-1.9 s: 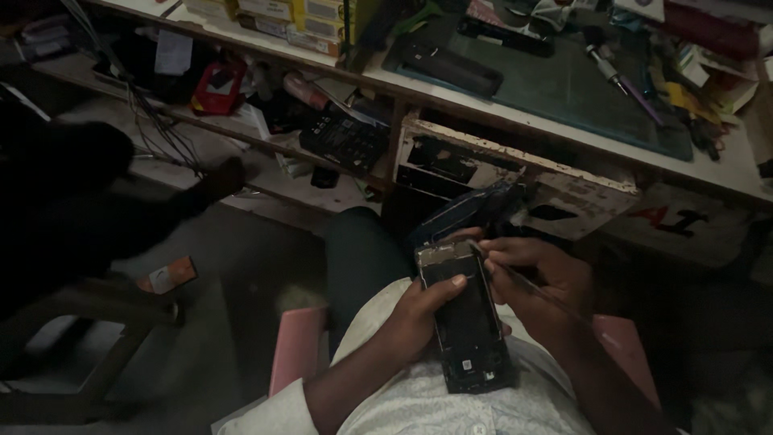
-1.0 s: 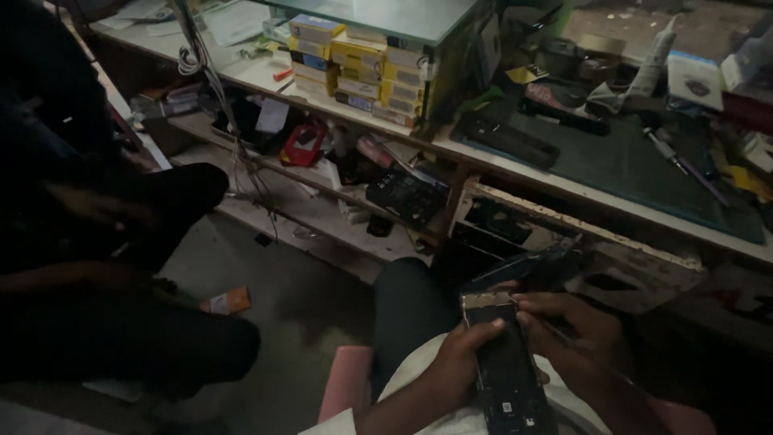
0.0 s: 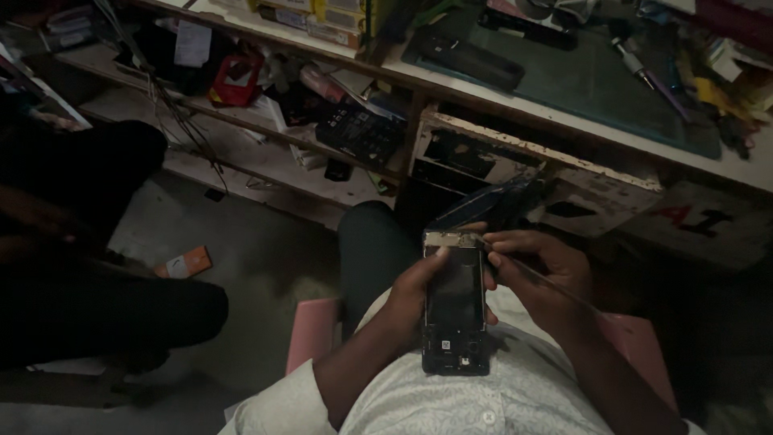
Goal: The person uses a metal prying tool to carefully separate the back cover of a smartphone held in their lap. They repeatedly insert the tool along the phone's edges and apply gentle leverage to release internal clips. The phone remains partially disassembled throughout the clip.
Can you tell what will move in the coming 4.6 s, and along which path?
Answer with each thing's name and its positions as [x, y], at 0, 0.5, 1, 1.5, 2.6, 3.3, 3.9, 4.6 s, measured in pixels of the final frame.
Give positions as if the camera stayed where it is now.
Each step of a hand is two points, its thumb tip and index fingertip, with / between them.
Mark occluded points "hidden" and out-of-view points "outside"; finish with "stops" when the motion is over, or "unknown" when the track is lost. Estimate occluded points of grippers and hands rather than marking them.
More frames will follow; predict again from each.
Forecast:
opened black smartphone: [455, 302] [458, 306] [463, 310] [463, 311] [462, 311] [463, 316] stops
thin metal prying tool: [550, 283] [535, 280] [531, 274] [542, 277] [582, 282] [561, 274] [537, 266] [581, 276]
left hand: [441, 242]/[484, 239] [456, 256]/[486, 256] [464, 258]/[493, 274] [465, 262]/[486, 266] [462, 263]/[486, 248] [465, 265]/[494, 280] stops
right hand: [496, 263]/[496, 249] [483, 263]/[485, 249] [475, 262]/[473, 249] [484, 263]/[484, 248] [507, 263]/[516, 254] [491, 264]/[489, 253] [474, 261]/[470, 248] [502, 275]/[510, 258]

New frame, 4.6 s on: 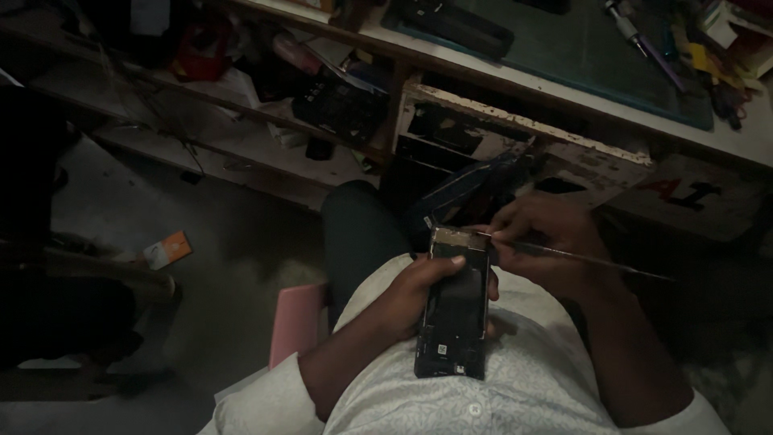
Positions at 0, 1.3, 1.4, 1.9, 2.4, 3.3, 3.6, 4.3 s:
thin metal prying tool: [575, 256] [594, 254] [593, 255] [594, 247] [592, 251] [562, 252] [577, 262] [572, 257]
left hand: [460, 251]/[489, 261] [457, 254]/[489, 263] [457, 254]/[489, 266] [454, 250]/[489, 263] [456, 252]/[491, 264] [458, 253]/[491, 265] [457, 254]/[489, 235] [460, 255]/[493, 268]
right hand: [494, 257]/[502, 240] [504, 253]/[515, 238] [504, 253]/[516, 239] [519, 242]/[518, 232] [508, 245]/[511, 237] [493, 247]/[497, 235] [504, 243]/[510, 240] [497, 247]/[499, 238]

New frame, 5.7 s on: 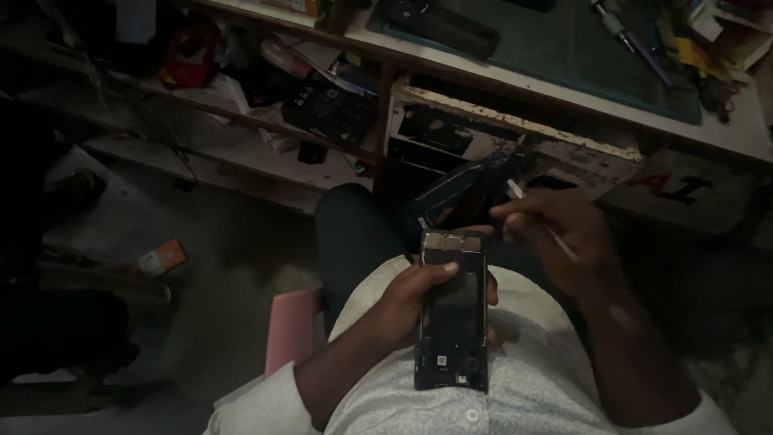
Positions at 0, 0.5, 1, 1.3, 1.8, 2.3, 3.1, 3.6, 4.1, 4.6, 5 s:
opened black smartphone: [453, 312] [458, 325] [457, 325] [451, 318] [449, 314] [455, 321] [458, 319] [466, 318] [466, 302] [451, 263] [467, 286]
thin metal prying tool: [566, 249] [537, 268] [537, 256] [561, 247] [560, 260] [516, 272] [561, 289] [530, 271] [557, 253] [580, 267] [592, 300]
left hand: [450, 259]/[484, 256] [457, 270]/[486, 284] [455, 269]/[487, 293] [445, 264]/[482, 278] [441, 259]/[474, 240] [452, 262]/[484, 273] [455, 268]/[487, 275] [465, 274]/[493, 288] [450, 254]/[506, 270] [353, 221]/[444, 249] [435, 263]/[438, 265]
right hand: [510, 219]/[499, 216] [474, 250]/[478, 245] [487, 238]/[480, 229] [504, 221]/[510, 227] [504, 240]/[502, 231] [478, 255]/[457, 240] [511, 271]/[501, 260] [464, 246]/[447, 235] [485, 231]/[476, 208] [510, 242]/[509, 216] [524, 269]/[519, 257]

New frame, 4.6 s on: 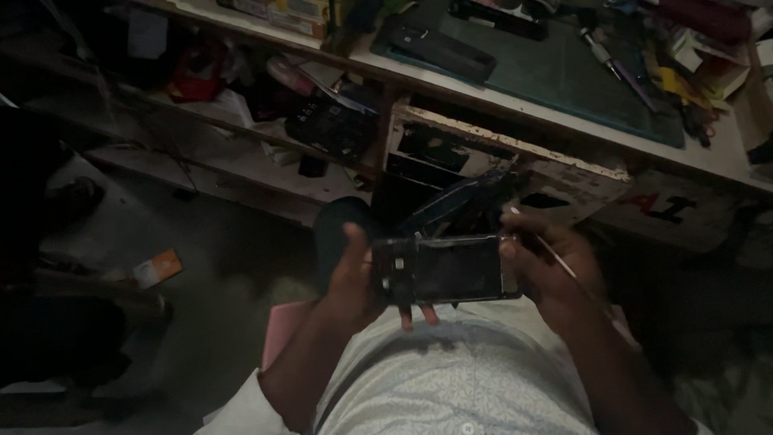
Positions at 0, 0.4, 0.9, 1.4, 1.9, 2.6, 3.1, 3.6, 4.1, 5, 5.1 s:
opened black smartphone: [446, 269] [461, 293] [462, 305] [458, 304] [457, 309] [458, 312] [459, 314] [455, 309] [455, 311] stops
thin metal prying tool: [571, 275] [582, 309] [555, 320] [563, 315] [551, 321] [537, 319] [544, 317] [539, 313] [538, 314] [547, 309] [544, 308]
left hand: [351, 224]/[439, 256] [430, 269]/[433, 271] [447, 285]/[433, 284] [447, 288]/[446, 273] [447, 288]/[442, 276] [453, 295]/[441, 284] [455, 294]/[441, 287] [452, 291]/[442, 285] stops
right hand: [503, 250]/[503, 225] [517, 277]/[512, 266] [486, 296]/[485, 284] [507, 278]/[492, 267] [490, 301]/[487, 281] [486, 307]/[485, 294] [486, 304]/[489, 295] [480, 304]/[482, 292] stops

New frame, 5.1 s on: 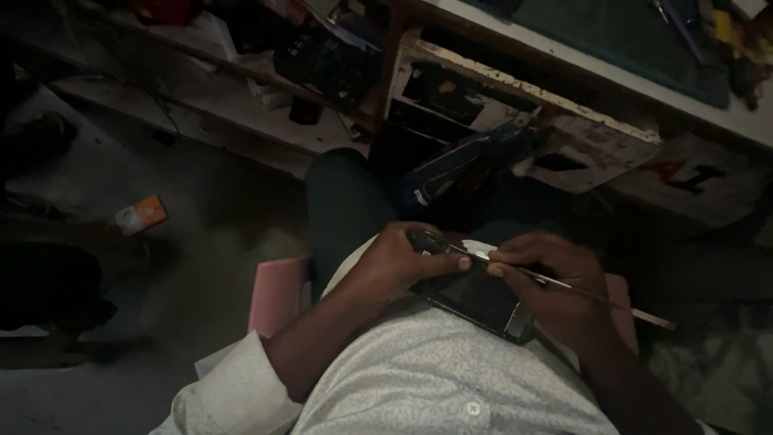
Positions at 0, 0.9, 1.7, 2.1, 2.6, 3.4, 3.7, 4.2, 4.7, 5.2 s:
opened black smartphone: [469, 286] [468, 281] [479, 275] [472, 271] [470, 275] [471, 276] [476, 274] [478, 275] [480, 278] [480, 283]
thin metal prying tool: [560, 284] [532, 298] [640, 307] [587, 297] [588, 299] [583, 302] [588, 295] [584, 291] [581, 293] [578, 297]
left hand: [468, 264]/[454, 251] [471, 261]/[461, 250] [471, 254]/[466, 239] [469, 257]/[456, 248] [467, 260]/[452, 252] [472, 261]/[460, 247] [466, 268]/[462, 244] [467, 270]/[461, 245] [467, 274]/[462, 248] [477, 260]/[462, 252]
right hand: [494, 274]/[497, 262] [492, 272]/[488, 257] [590, 253]/[566, 246] [528, 261]/[512, 261] [529, 270]/[513, 266] [517, 275]/[510, 266] [523, 273]/[516, 267] [524, 268]/[509, 260] [517, 263]/[502, 270] [517, 279]/[506, 275]

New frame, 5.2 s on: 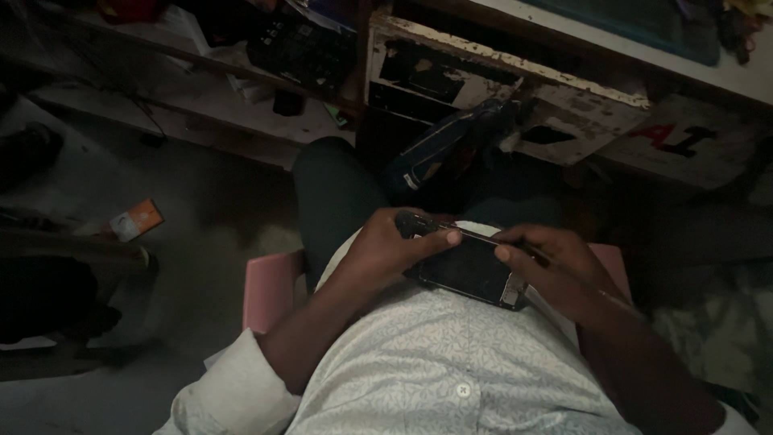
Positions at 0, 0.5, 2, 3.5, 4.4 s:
thin metal prying tool: [564, 269] [585, 272] hidden [510, 258] [501, 264]
right hand: [502, 256]/[492, 254] [527, 254]/[510, 247] [573, 207]/[517, 207] [442, 247]/[439, 228] [438, 245]/[436, 227]

